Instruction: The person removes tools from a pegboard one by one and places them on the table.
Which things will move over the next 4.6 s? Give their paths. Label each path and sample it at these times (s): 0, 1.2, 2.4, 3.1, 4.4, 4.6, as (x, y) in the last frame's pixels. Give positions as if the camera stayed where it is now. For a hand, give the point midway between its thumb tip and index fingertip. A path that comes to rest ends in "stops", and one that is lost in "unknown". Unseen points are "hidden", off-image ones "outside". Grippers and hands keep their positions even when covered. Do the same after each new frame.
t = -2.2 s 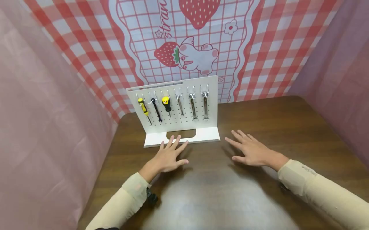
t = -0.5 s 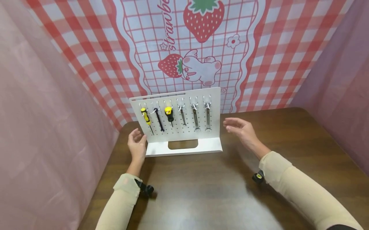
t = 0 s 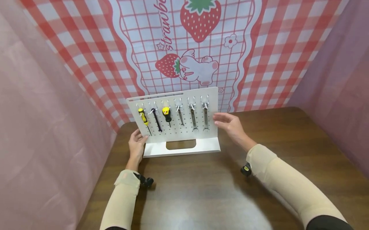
large silver combination wrench: (206, 117) (202, 119) (206, 125) (209, 128) (228, 127) (227, 130)
right hand: (217, 119) (208, 118) (208, 123) (209, 126) (229, 124) (229, 127)

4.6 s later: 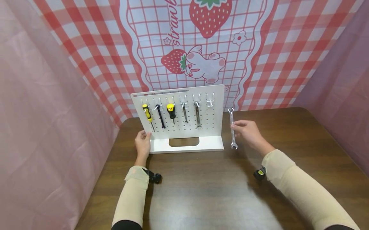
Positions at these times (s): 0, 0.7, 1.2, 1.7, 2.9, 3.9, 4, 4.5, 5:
large silver combination wrench: (232, 129) (231, 137) stops
right hand: (234, 126) (233, 134) (232, 136) (232, 137) (227, 122) (207, 117) (206, 117) (199, 117) (198, 119)

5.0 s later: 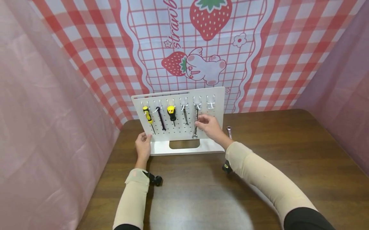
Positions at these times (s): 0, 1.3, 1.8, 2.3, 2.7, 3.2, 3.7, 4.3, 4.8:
large silver combination wrench: (196, 123) (202, 127) (203, 128) (204, 129) (204, 129) (207, 131) (221, 134) (237, 137) (241, 140)
right hand: (199, 121) (204, 124) (204, 125) (205, 126) (205, 126) (208, 128) (222, 130) (239, 133) (243, 137)

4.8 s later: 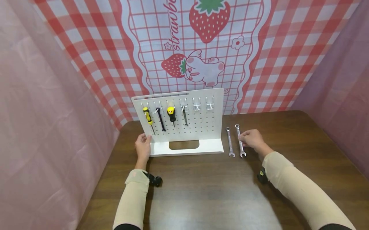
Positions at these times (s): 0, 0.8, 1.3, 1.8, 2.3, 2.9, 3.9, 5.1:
right hand: (241, 138) (241, 140) (242, 140) (242, 139) (242, 139) (220, 125) (198, 119) (186, 121)

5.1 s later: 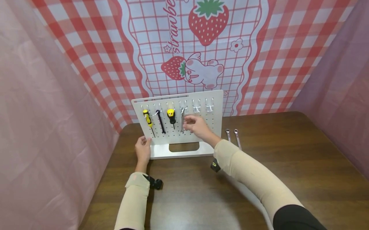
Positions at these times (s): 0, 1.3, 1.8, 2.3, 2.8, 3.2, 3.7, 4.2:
small silver combination wrench: (183, 121) (184, 127) (183, 129) (187, 131) (202, 136) (213, 137) (228, 135) (243, 138)
right hand: (186, 123) (185, 129) (185, 129) (189, 132) (202, 134) (215, 135) (230, 135) (245, 137)

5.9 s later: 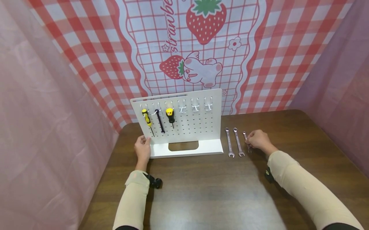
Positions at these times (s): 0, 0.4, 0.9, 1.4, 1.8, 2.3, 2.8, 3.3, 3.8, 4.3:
right hand: (249, 141) (250, 137) (236, 131) (214, 135) (201, 136) (185, 126) (175, 119) (173, 120) (173, 124) (173, 129)

